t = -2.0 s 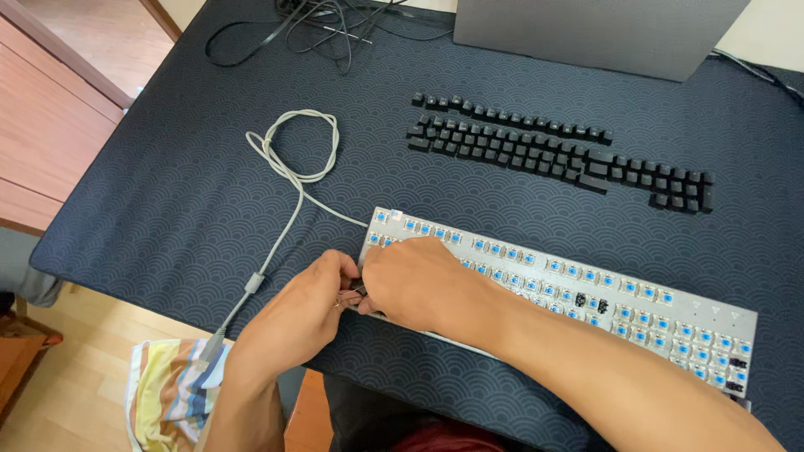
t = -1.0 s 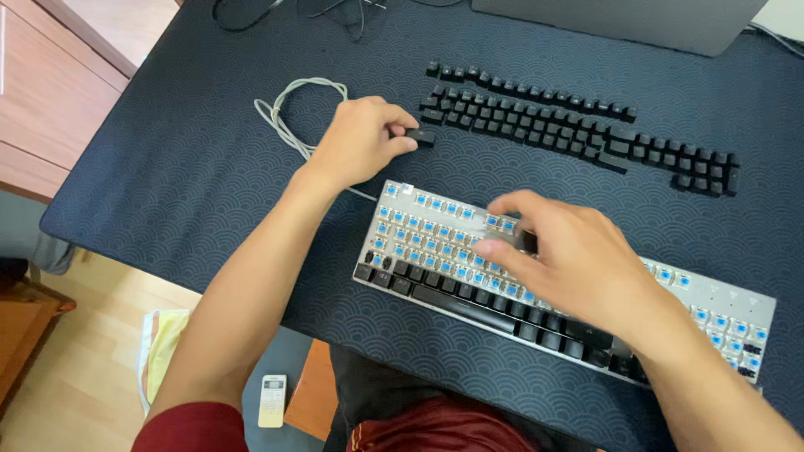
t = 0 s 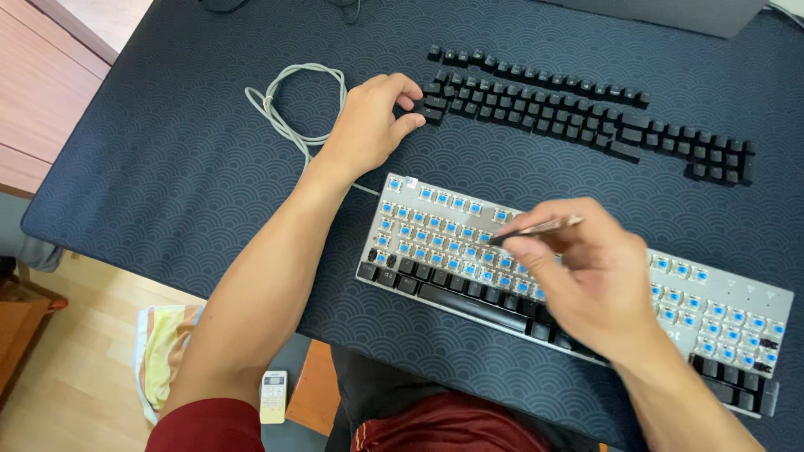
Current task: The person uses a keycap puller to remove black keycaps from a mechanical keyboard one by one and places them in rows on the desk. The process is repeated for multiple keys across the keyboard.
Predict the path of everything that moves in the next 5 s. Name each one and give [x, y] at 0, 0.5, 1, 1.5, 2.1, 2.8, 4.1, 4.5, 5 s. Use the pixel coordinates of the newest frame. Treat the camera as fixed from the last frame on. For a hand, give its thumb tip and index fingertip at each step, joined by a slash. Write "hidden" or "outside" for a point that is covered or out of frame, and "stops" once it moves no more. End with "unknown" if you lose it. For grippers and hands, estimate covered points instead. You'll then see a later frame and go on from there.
keycap puller: [534, 230] [429, 258] [387, 263] [399, 276] [418, 273] [428, 250] [458, 104] [452, 87] [472, 223]
small black keycap: [406, 266] [406, 266] hidden hidden hidden [390, 233] hidden hidden [448, 119]
left hand: [420, 121]/[418, 100] [414, 126]/[405, 83] [372, 252]/[382, 220] [398, 273]/[398, 255] [405, 269]/[393, 250] [399, 248]/[391, 221] [397, 247]/[403, 234] [399, 252]/[407, 245] [444, 300]/[416, 250]
right hand: [513, 245]/[518, 225] [422, 268]/[425, 250] [393, 264]/[396, 259] [408, 260]/[401, 264] [409, 268]/[401, 258] [445, 249]/[430, 247] [463, 139]/[461, 131] [443, 133]/[454, 101] [440, 249]/[440, 233]

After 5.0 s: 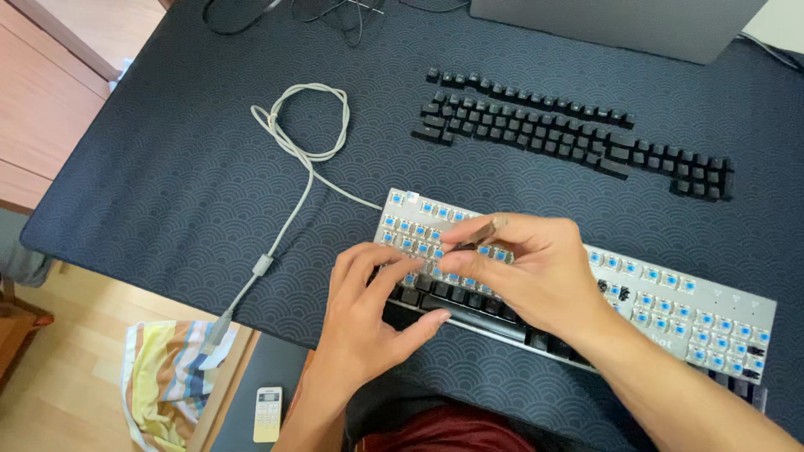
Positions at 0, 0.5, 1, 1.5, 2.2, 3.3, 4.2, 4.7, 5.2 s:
keycap puller: [475, 236] [403, 300] [423, 293] [458, 267] [465, 298] [463, 147] [477, 269] [432, 313] [459, 295]
small black keycap: [425, 284] hidden hidden hidden [431, 274] hidden [465, 141] stops
left hand: [448, 310]/[421, 262] [434, 302]/[423, 265] [422, 291]/[419, 270] [436, 280]/[423, 262] [423, 274]/[421, 273] [422, 277]/[416, 262] [404, 279]/[433, 276] [406, 282]/[435, 279] [440, 291]/[444, 279]
right hand: [445, 261]/[445, 245] [407, 297]/[414, 291] [422, 287]/[419, 282] [440, 277]/[432, 278] [432, 282]/[430, 263] [474, 150]/[467, 149] [451, 283]/[483, 296] [436, 303]/[424, 305] [453, 289]/[448, 292]

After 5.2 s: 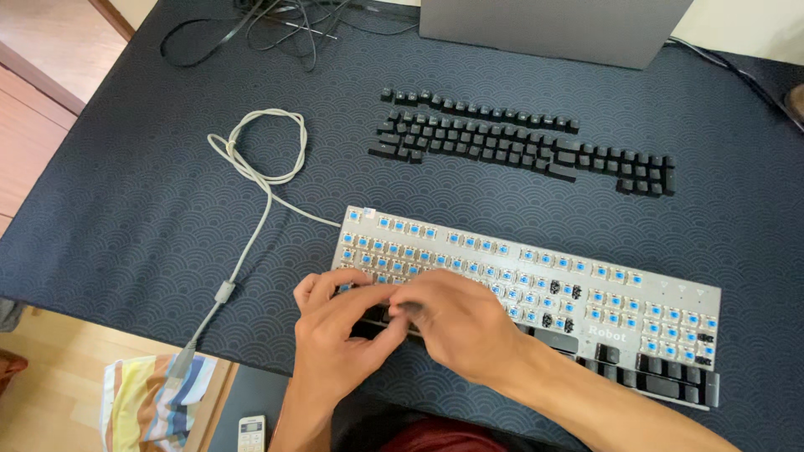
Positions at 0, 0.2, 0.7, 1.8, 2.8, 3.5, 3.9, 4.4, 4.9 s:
keycap puller: [410, 308] [419, 315] [412, 299] [438, 296] [435, 157] [459, 267] [392, 324] [419, 309] [422, 315]
small black keycap: hidden hidden hidden [397, 279] hidden [430, 159] stops
left hand: [396, 305]/[397, 293] [401, 309]/[392, 289] [405, 310]/[385, 302] [407, 309]/[391, 292] [420, 314]/[414, 312] [432, 324]/[409, 297] [409, 315]/[408, 299] [416, 315]/[398, 271] [409, 307]/[412, 286]
right hand: [404, 302]/[399, 305] [404, 312]/[394, 305] [395, 306]/[399, 300] [400, 294]/[401, 278] [432, 165]/[441, 160] [435, 291]/[443, 295] [397, 321]/[394, 316] [415, 311]/[415, 310] [420, 315]/[417, 307]

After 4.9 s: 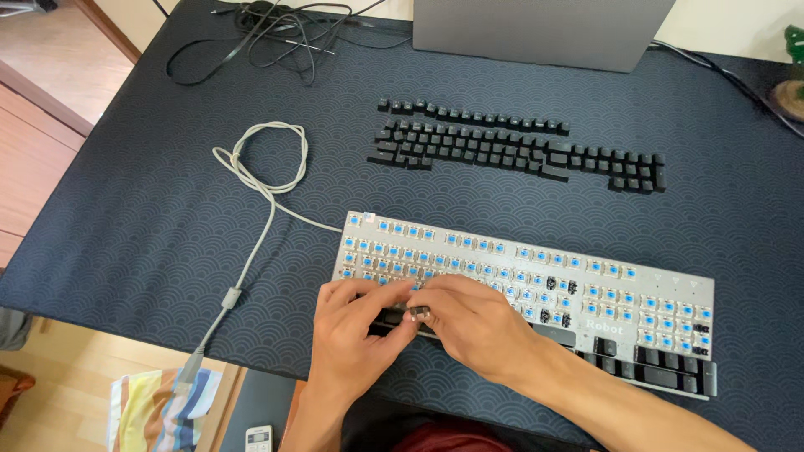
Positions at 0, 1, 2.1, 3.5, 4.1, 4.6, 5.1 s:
keycap puller: [420, 313] [442, 269] [461, 183] [455, 282] [414, 323] [461, 301] [489, 295]
small black keycap: hidden [413, 296] hidden [440, 164] stops
left hand: [407, 306]/[410, 285] [412, 300]/[409, 289] [424, 315]/[417, 300] [421, 312]/[416, 303] [412, 322]/[427, 297] [444, 309]/[431, 289] [435, 297]/[437, 284]
right hand: [418, 312]/[415, 305] [458, 288]/[440, 276] [461, 187]/[455, 183] [442, 296]/[440, 296] [429, 307]/[422, 310] [453, 308]/[490, 322] [468, 282]/[467, 286]

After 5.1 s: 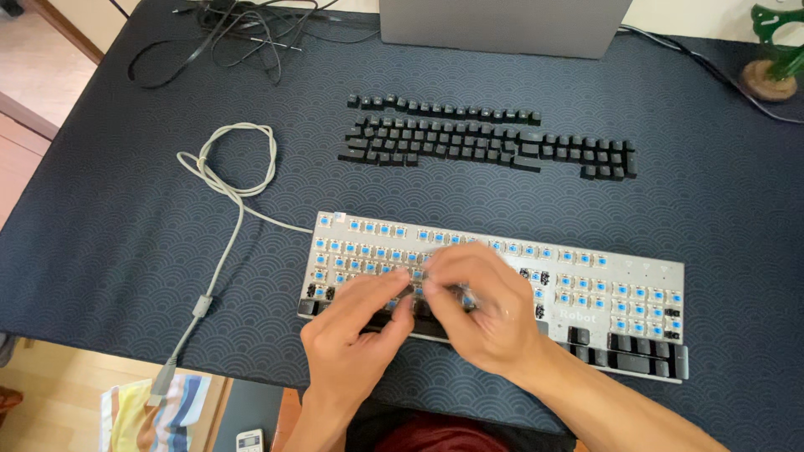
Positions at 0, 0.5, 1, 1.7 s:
keycap puller: [455, 291] [449, 333] [432, 187] [434, 154]
small black keycap: hidden [407, 288] [414, 225] [421, 159]
left hand: [404, 295]/[404, 282] [395, 298]/[402, 276] [428, 317]/[420, 286] [430, 316]/[431, 309]
right hand: [434, 278]/[433, 283] [418, 307]/[415, 289] [448, 190]/[446, 190] [422, 187]/[436, 138]

